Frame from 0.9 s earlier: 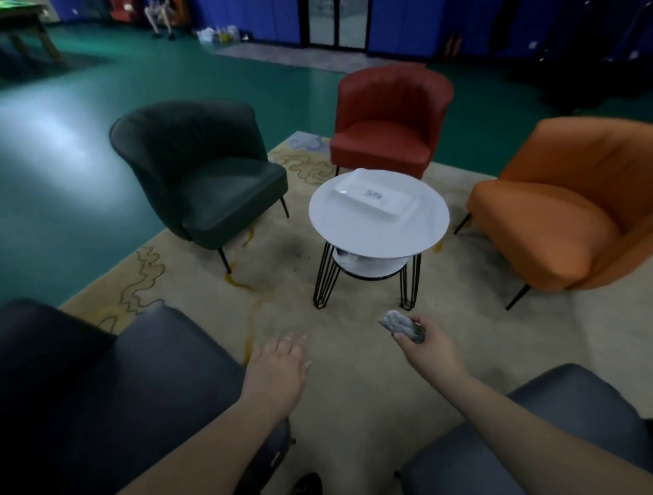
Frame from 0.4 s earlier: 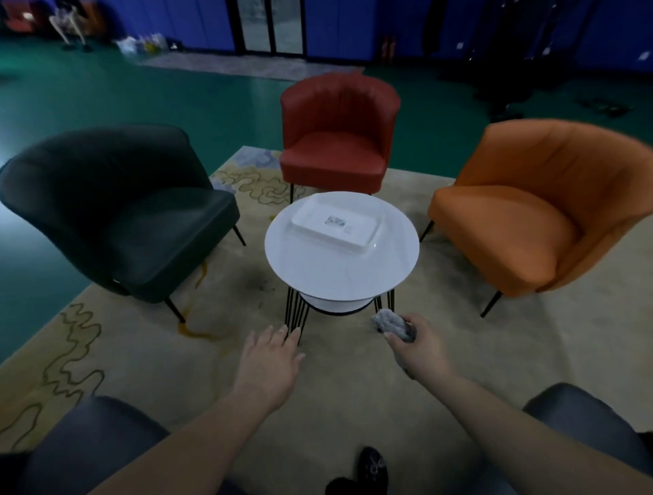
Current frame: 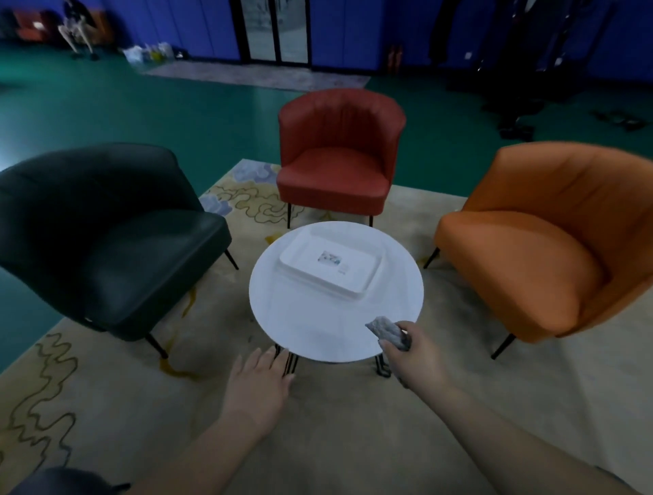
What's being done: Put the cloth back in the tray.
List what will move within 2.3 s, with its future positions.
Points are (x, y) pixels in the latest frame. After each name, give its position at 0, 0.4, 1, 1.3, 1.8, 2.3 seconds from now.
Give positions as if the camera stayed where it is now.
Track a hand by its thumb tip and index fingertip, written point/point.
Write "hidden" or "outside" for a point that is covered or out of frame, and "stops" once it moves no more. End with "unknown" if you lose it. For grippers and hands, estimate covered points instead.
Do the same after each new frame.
grey cloth: (389, 333) (356, 267) (355, 235) (353, 239) (343, 252) (336, 256)
left hand: (291, 366)/(286, 339) (283, 282)/(282, 264) (299, 238)/(301, 229) (308, 244)/(311, 232) (318, 263)/(321, 243) (318, 265)/(322, 244)
right hand: (382, 340)/(388, 334) (350, 270)/(355, 267) (351, 233)/(355, 227) (352, 243)/(352, 236) (338, 252)/(352, 245) (327, 256)/(344, 252)

